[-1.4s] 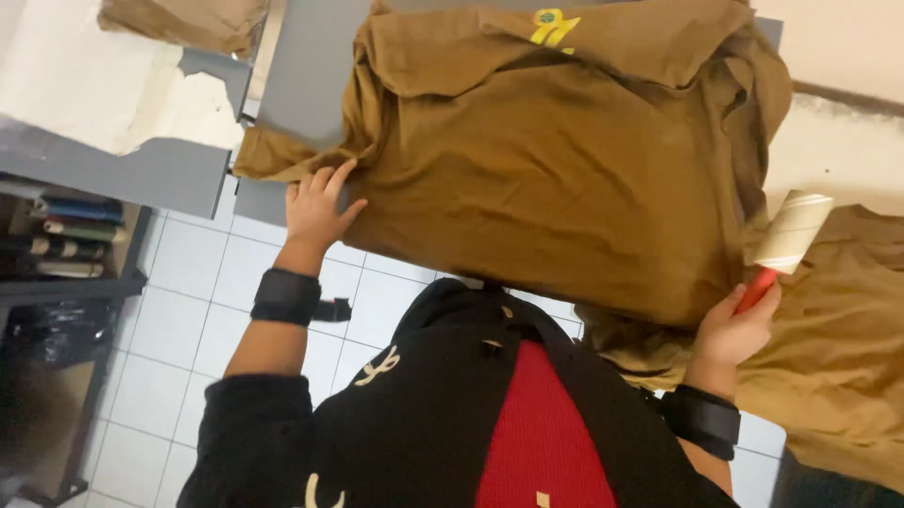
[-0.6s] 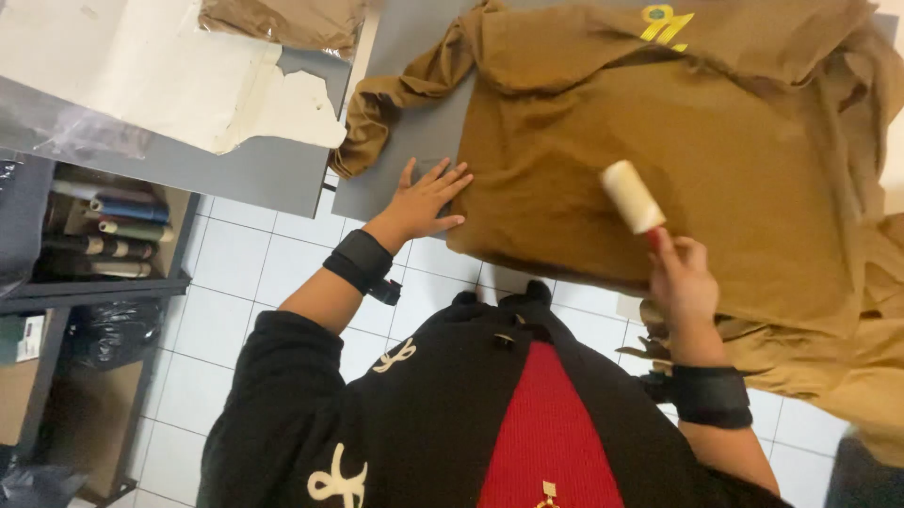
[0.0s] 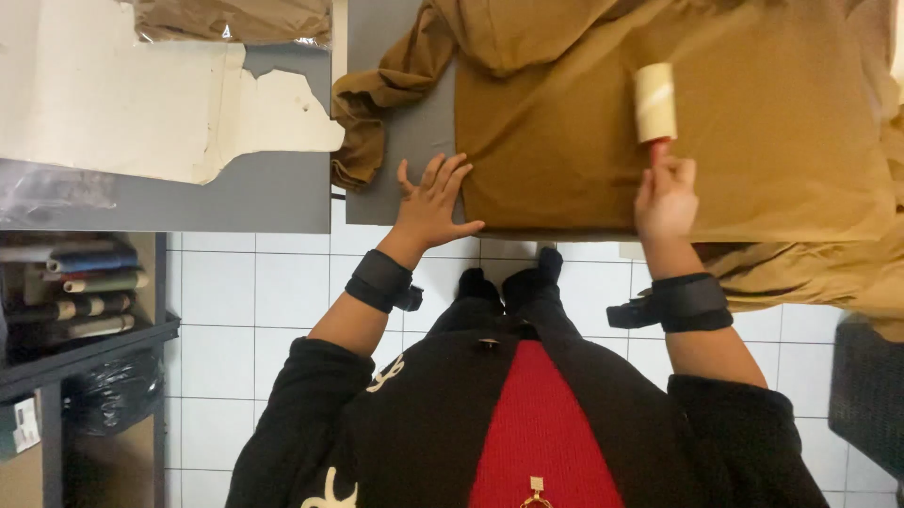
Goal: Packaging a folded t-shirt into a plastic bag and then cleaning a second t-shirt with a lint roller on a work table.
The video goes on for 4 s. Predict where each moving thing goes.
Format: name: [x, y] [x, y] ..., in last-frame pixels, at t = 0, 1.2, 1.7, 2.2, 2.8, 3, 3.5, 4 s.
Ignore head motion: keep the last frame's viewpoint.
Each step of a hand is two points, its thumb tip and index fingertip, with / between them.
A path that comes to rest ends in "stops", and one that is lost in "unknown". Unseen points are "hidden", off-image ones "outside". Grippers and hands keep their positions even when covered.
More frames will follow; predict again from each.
brown long-sleeve t-shirt with yellow 26 print: [664, 113] [606, 116] [554, 119] [554, 115] [550, 133] [549, 133] [541, 114] [551, 126]
lint roller with red handle: [655, 119] [725, 142] [674, 222] [726, 189] [754, 144] [679, 200] [735, 23] outside
left hand: [481, 228]/[465, 169] [469, 223]/[425, 168] [415, 241]/[388, 185] [450, 212]/[407, 159] [442, 226]/[399, 174] [436, 238]/[398, 188] [366, 145]/[367, 118] [339, 42]/[336, 33]
right hand: [643, 175]/[649, 154] [729, 189]/[737, 189] [728, 240]/[737, 232] [780, 207]/[786, 191] [776, 192]/[795, 168] [716, 234]/[724, 213] [717, 96]/[743, 86] [707, 29]/[749, 12]

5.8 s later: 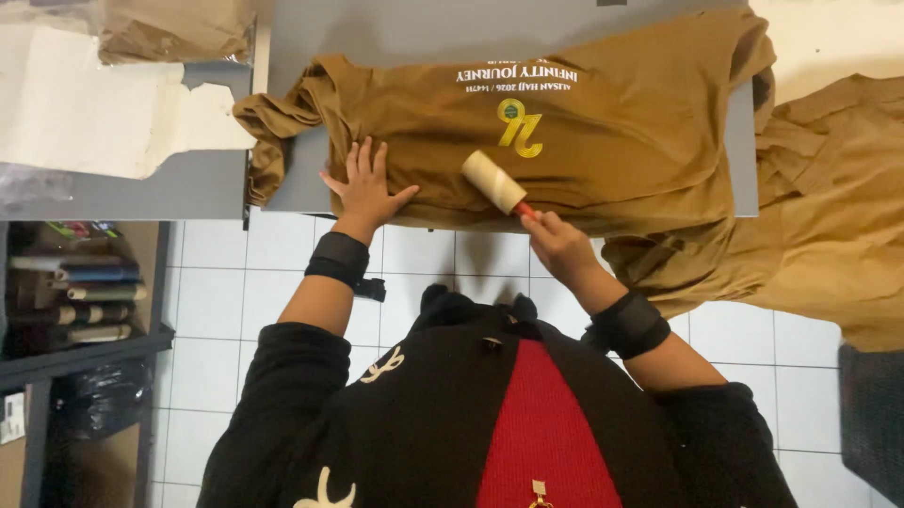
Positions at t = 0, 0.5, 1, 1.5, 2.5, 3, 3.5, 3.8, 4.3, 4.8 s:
brown long-sleeve t-shirt with yellow 26 print: [534, 141] [553, 145] [543, 151] [535, 157] [534, 156] [533, 151] [541, 146] [530, 149] [517, 135] [492, 138]
lint roller with red handle: [503, 190] [661, 145] [600, 165] [473, 198] [621, 183] [492, 169] [557, 164] [548, 187] [535, 153] [553, 170]
left hand: [417, 190]/[382, 144] [422, 193]/[402, 142] [421, 199]/[395, 136] [412, 201]/[389, 140] [413, 197]/[390, 137] [414, 195]/[390, 136] [416, 187]/[395, 130] [404, 192]/[385, 139] [385, 180]/[367, 130] [364, 177]/[348, 130]
right hand: [542, 228]/[535, 212] [641, 199]/[647, 184] [585, 213]/[588, 202] [489, 246]/[489, 235] [598, 222]/[604, 220] [507, 213]/[513, 205] [570, 215]/[575, 207] [573, 227]/[574, 216] [584, 190]/[565, 170] [589, 203]/[585, 188]

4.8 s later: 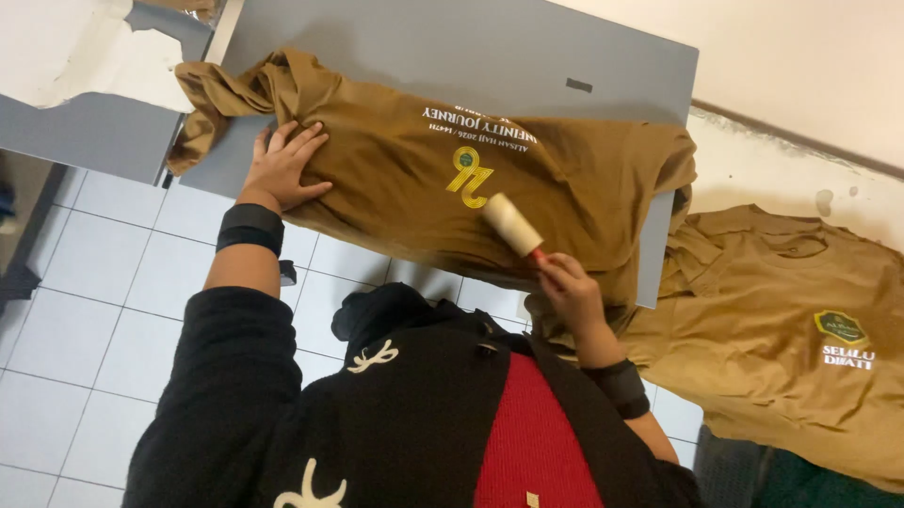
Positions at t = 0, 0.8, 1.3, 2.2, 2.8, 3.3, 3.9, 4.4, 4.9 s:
brown long-sleeve t-shirt with yellow 26 print: [469, 183] [495, 184] [503, 194] [489, 197] [502, 188] [484, 191] [482, 179] [459, 171] [455, 163]
lint roller with red handle: [520, 234] [508, 253] [427, 224] [498, 199] [558, 183] [754, 169] [710, 105] [597, 157] [608, 139]
left hand: [329, 187]/[324, 135] [357, 187]/[349, 133] [369, 192]/[360, 140] [367, 196]/[360, 139] [364, 196]/[357, 136] [332, 189]/[332, 134] [266, 60]/[297, 46] [365, 173]/[354, 103] [369, 194]/[348, 116]
right hand: [546, 275]/[545, 261] [528, 295]/[531, 285] [445, 272]/[447, 261] [486, 245]/[492, 239] [555, 225]/[562, 220] [712, 216]/[731, 225] [731, 148]/[730, 148] [616, 198]/[628, 179] [625, 184]/[631, 169]

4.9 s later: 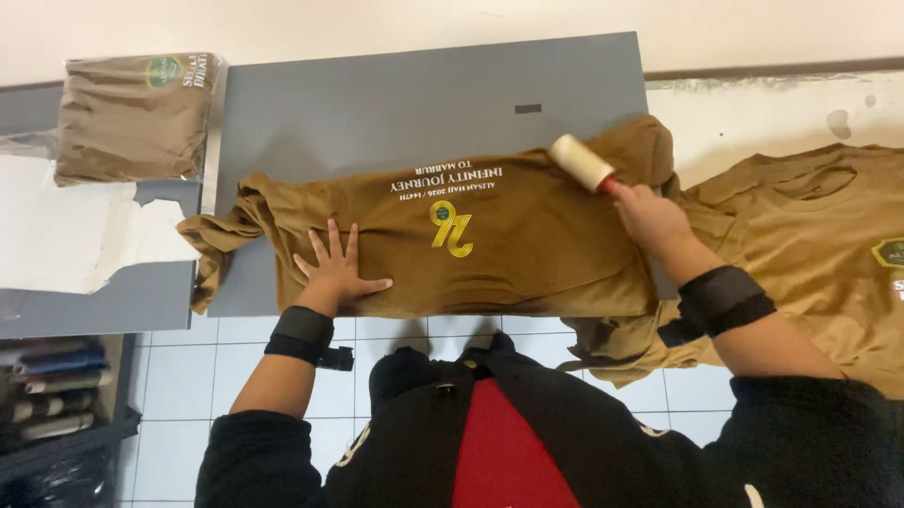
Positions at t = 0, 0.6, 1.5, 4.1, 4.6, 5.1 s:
brown long-sleeve t-shirt with yellow 26 print: [459, 233] [459, 222] [465, 235] [619, 275] [476, 194] [481, 209]
lint roller with red handle: [592, 171] [596, 250] [723, 164] hidden [746, 143] [746, 143]
right hand: [622, 206]/[622, 191] [638, 279]/[631, 263] [759, 152]/[756, 144] outside/[615, 488] [299, 330]/[296, 293] [575, 274]/[584, 238]

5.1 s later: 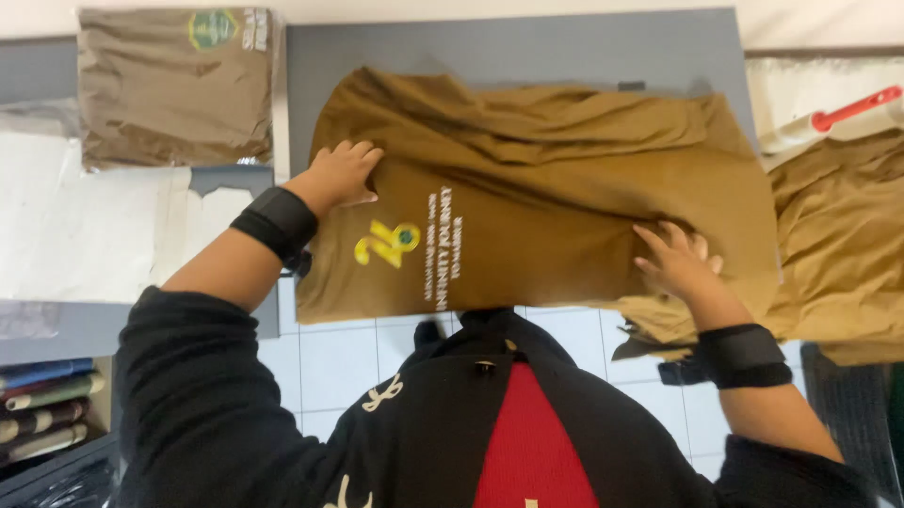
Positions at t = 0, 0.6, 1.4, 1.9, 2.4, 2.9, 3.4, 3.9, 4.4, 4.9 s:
brown long-sleeve t-shirt with yellow 26 print: [537, 205] [535, 216] [545, 153] [552, 172] [544, 188] [533, 184] [534, 192] [571, 194] [577, 206] [577, 207]
lint roller with red handle: [819, 123] [819, 123] hidden hidden [832, 180] [820, 181] [723, 213] [633, 225] [631, 223] [495, 274]
left hand: [375, 198]/[381, 151] [350, 130]/[326, 84] [271, 34]/[265, 19] [354, 81]/[304, 31] [355, 240]/[339, 201] [362, 288]/[331, 249] [374, 277]/[337, 234] [415, 295]/[392, 249] [426, 293]/[397, 240] [425, 291]/[395, 238]
right hand: [633, 264]/[639, 228] [692, 154]/[702, 115] outside [744, 36]/[770, 1] [853, 167]/[886, 136] [828, 219]/[849, 224] [727, 247]/[742, 240] [645, 263]/[657, 245] [632, 267]/[638, 251] [527, 306]/[522, 290]

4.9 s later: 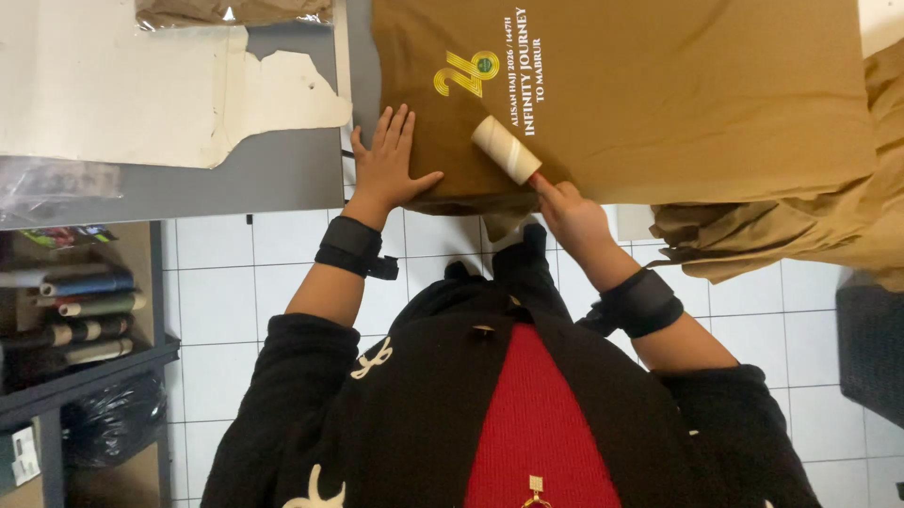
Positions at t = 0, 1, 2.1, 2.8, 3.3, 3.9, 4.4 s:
brown long-sleeve t-shirt with yellow 26 print: [614, 78] [612, 86] [605, 58] [586, 69] [541, 70] [556, 82] [557, 81]
lint roller with red handle: [514, 158] [644, 104] [571, 140] [672, 129] [819, 83] [776, 63] [773, 9]
left hand: [438, 175]/[407, 113] [440, 179]/[410, 117] [412, 170]/[385, 113] [398, 174]/[378, 124] [362, 149]/[343, 124] [371, 137]/[342, 96] [363, 102]/[336, 57]
right hand: [547, 195]/[542, 177] [635, 159]/[651, 129] [599, 181]/[600, 161] [688, 175]/[693, 160] [810, 135]/[830, 126] [787, 108]/[802, 90] [779, 62]/[801, 52]

